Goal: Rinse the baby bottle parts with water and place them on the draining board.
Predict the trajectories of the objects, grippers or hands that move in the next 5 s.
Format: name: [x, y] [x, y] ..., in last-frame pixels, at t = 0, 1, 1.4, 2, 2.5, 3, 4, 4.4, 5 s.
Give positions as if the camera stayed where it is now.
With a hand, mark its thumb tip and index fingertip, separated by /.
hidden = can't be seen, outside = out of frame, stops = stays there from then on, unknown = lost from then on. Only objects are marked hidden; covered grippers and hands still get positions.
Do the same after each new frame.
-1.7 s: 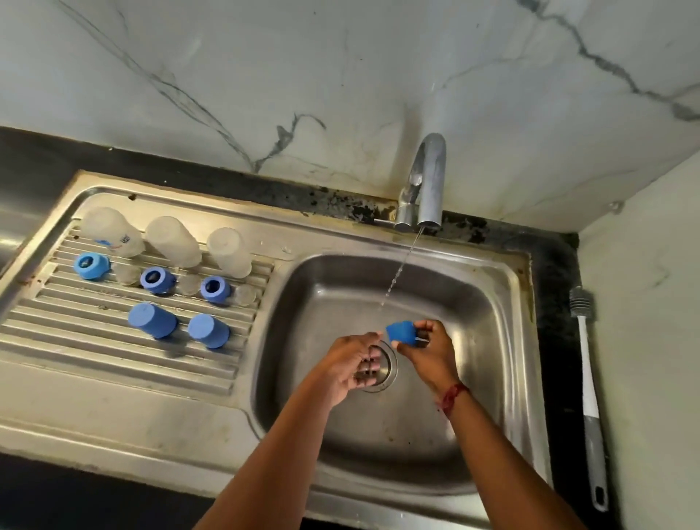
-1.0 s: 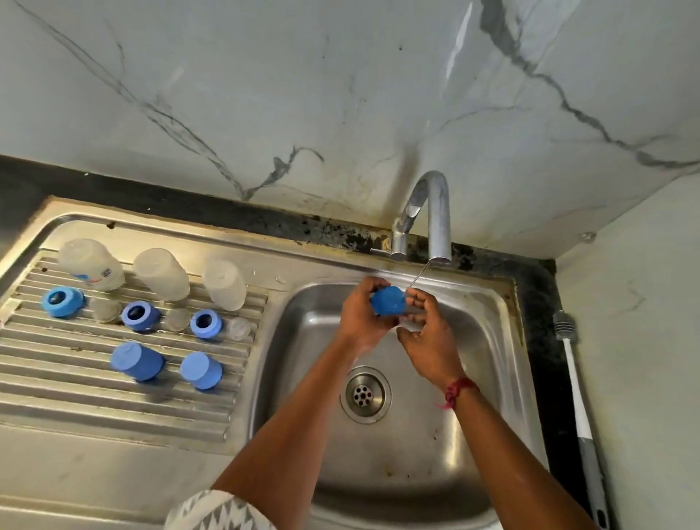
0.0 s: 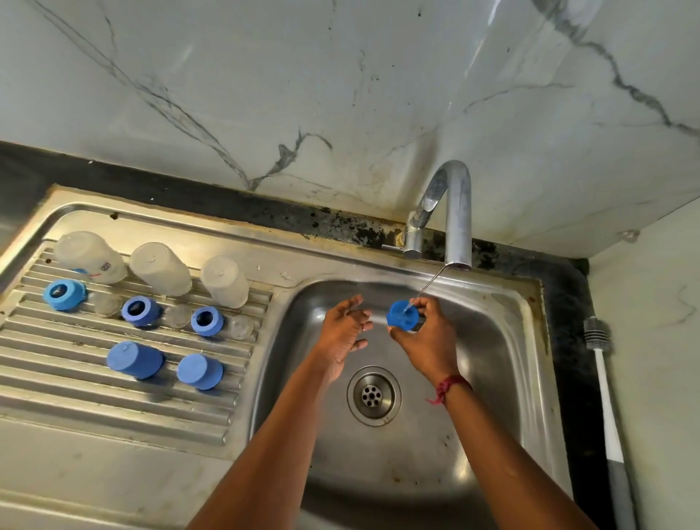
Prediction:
blue dome-shaped bottle cap: [404, 316] [412, 302] [409, 306] [405, 307] [407, 311] [408, 318] [406, 359] [407, 387] [368, 432]
left hand: [368, 316]/[363, 298] [395, 312]/[408, 303] [397, 306]/[402, 315] [399, 322]/[394, 298] [377, 305]/[374, 283] [372, 309]/[368, 293] [354, 356]/[358, 340] [359, 393]/[362, 366] [391, 440]/[367, 386]
right hand: [389, 327]/[410, 304] [401, 317]/[411, 282] [399, 314]/[411, 293] [410, 303]/[411, 288] [394, 323]/[412, 293] [394, 330]/[408, 297] [394, 372]/[409, 341] [399, 388]/[403, 351] [359, 425]/[380, 399]

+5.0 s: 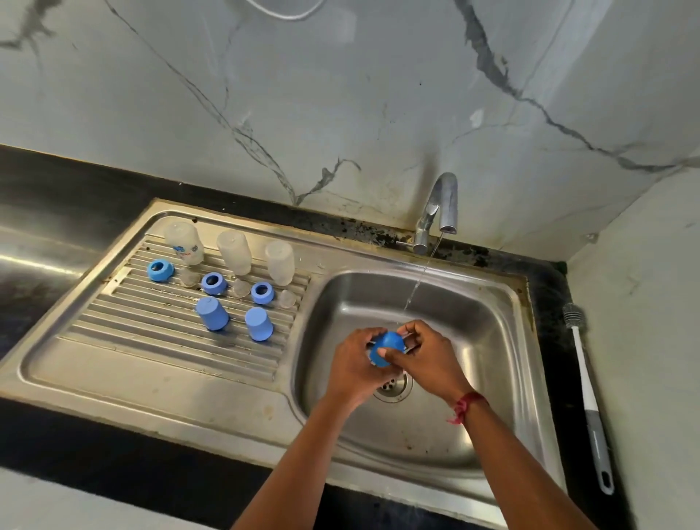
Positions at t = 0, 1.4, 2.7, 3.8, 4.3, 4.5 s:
blue dome-shaped bottle cap: [387, 348] [325, 292] [135, 301] stops
left hand: [404, 368]/[385, 332] [338, 308]/[302, 276] [39, 281]/[52, 275] [155, 246]/[149, 231] [325, 271]/[325, 258] [355, 280]/[357, 273]
right hand: [380, 352]/[396, 336] [323, 300]/[327, 278] [124, 302]/[127, 278] [169, 261]/[178, 242] [350, 295]/[345, 285] [409, 305]/[402, 300]

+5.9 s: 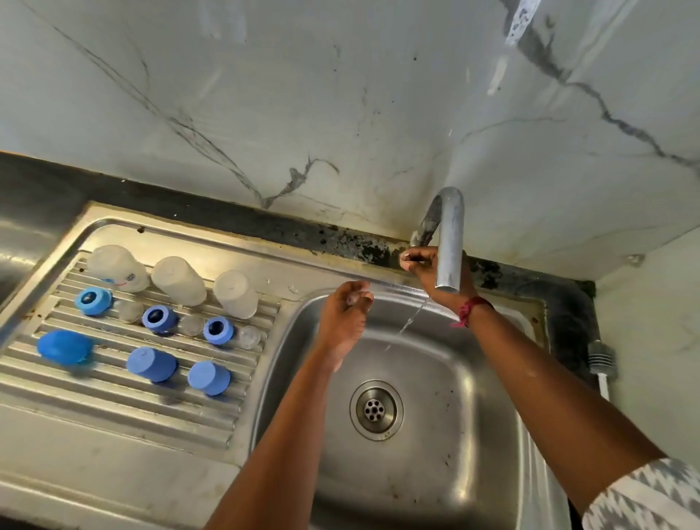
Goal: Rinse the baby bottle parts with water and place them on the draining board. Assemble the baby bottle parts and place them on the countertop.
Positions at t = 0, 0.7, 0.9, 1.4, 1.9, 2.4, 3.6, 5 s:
light blue screw ring: [219, 330] [219, 330] [219, 330] [219, 330] [219, 330] [219, 330] [224, 327] [280, 338]
clear bottle nipple: [249, 337] [249, 337] [249, 337] [249, 337] [249, 337] [249, 337] [262, 348] [313, 357]
left hand: [372, 295]/[371, 282] [358, 333]/[361, 322] [338, 365]/[342, 356] [237, 424]/[240, 417] [136, 373]/[141, 378] [181, 325]/[192, 319] [209, 330]/[199, 326] [264, 342]/[273, 347]
right hand: [400, 265]/[400, 259] [405, 326]/[406, 316] [379, 351]/[378, 342] [288, 393]/[283, 393] [243, 381]/[240, 381] [242, 350]/[246, 341] [256, 345]/[260, 344] [298, 361]/[315, 357]

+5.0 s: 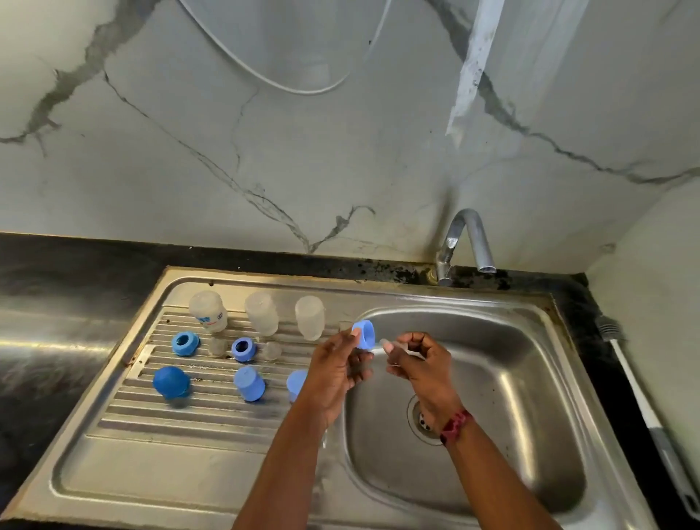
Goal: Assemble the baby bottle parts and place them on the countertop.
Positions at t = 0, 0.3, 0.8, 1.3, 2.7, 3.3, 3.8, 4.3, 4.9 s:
light blue screw ring: [364, 334] [357, 336] [357, 341] [358, 344] [365, 361] [367, 368] [364, 365] [361, 363] [366, 368]
clear bottle nipple: [389, 349] [388, 340] [368, 340] [362, 344] [366, 360] [368, 366] [366, 363] [363, 362] [367, 368]
left hand: [359, 333]/[366, 336] [351, 336]/[361, 337] [352, 341]/[361, 337] [349, 343]/[362, 340] [358, 359]/[368, 354] [360, 365]/[368, 361] [361, 362]/[365, 358] [360, 355]/[365, 355] [362, 365]/[367, 362]
right hand: [385, 346]/[396, 343] [387, 352]/[392, 331] [362, 351]/[366, 325] [355, 360]/[362, 333] [378, 363]/[364, 354] [377, 369]/[367, 367] [368, 357]/[363, 361] [364, 356]/[361, 361] [370, 375]/[367, 361]

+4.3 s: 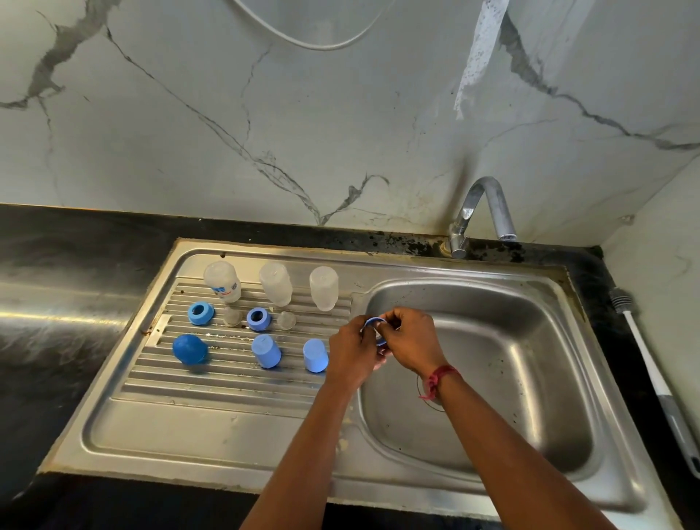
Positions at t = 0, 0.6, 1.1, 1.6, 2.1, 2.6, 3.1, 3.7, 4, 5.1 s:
light blue screw ring: [376, 331] [381, 336] [379, 329] [384, 330] [380, 332] [375, 324] [353, 311] [289, 296] [284, 297] [341, 309]
clear bottle nipple: [377, 331] [381, 337] [378, 329] [384, 332] [380, 332] [374, 327] [335, 303] [272, 301] [267, 303] [321, 309]
frosted clear baby bottle: [323, 287] [323, 287] [323, 287] [323, 287] [323, 287] [323, 287] [323, 287] [322, 285] [322, 289] [385, 311]
left hand: [376, 324]/[380, 323] [378, 333]/[382, 330] [376, 324]/[373, 327] [376, 327]/[380, 322] [372, 336]/[369, 329] [379, 329]/[369, 324] [353, 304]/[348, 303] [288, 292]/[282, 283] [284, 293]/[279, 287] [339, 298]/[340, 302]
right hand: [379, 324]/[376, 329] [385, 343]/[382, 330] [387, 325]/[380, 318] [390, 326]/[377, 324] [388, 334]/[375, 323] [385, 328]/[377, 316] [358, 310]/[355, 300] [316, 293]/[326, 252] [318, 293]/[319, 262] [406, 340]/[403, 297]

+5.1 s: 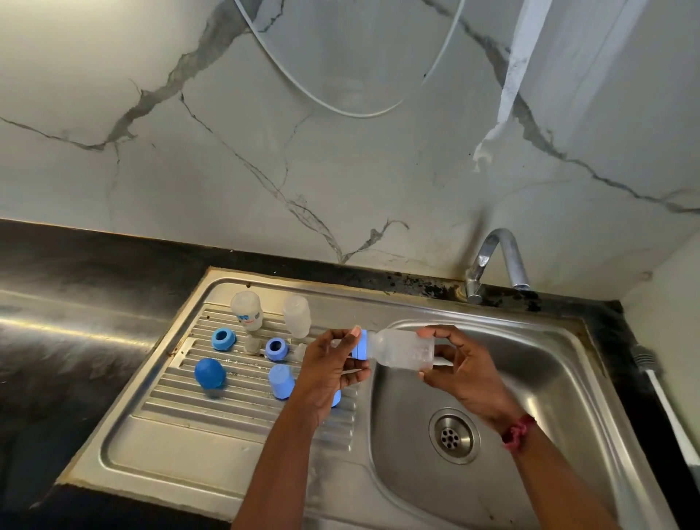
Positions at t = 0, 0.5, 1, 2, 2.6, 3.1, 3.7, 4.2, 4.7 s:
light blue screw ring: [359, 344] [369, 346] [370, 350] [372, 349] [370, 344] [370, 338] [363, 328] [362, 327] [358, 330]
clear bottle nipple: [340, 343] [351, 343] [352, 346] [354, 345] [353, 340] [353, 333] [347, 321] stops
left hand: [358, 333]/[358, 338] [369, 338]/[371, 339] [371, 352]/[371, 337] [374, 356]/[372, 333] [371, 349]/[366, 327] [374, 346]/[365, 321] [372, 326]/[361, 313] [370, 324]/[359, 313] [370, 331]/[350, 313]
right hand: [420, 379]/[419, 337] [427, 363]/[424, 339] [442, 331]/[415, 352] [430, 339]/[417, 350] [412, 369]/[419, 349] [431, 331]/[420, 387] [406, 355]/[416, 335] [392, 370]/[406, 336] [391, 366]/[394, 347]

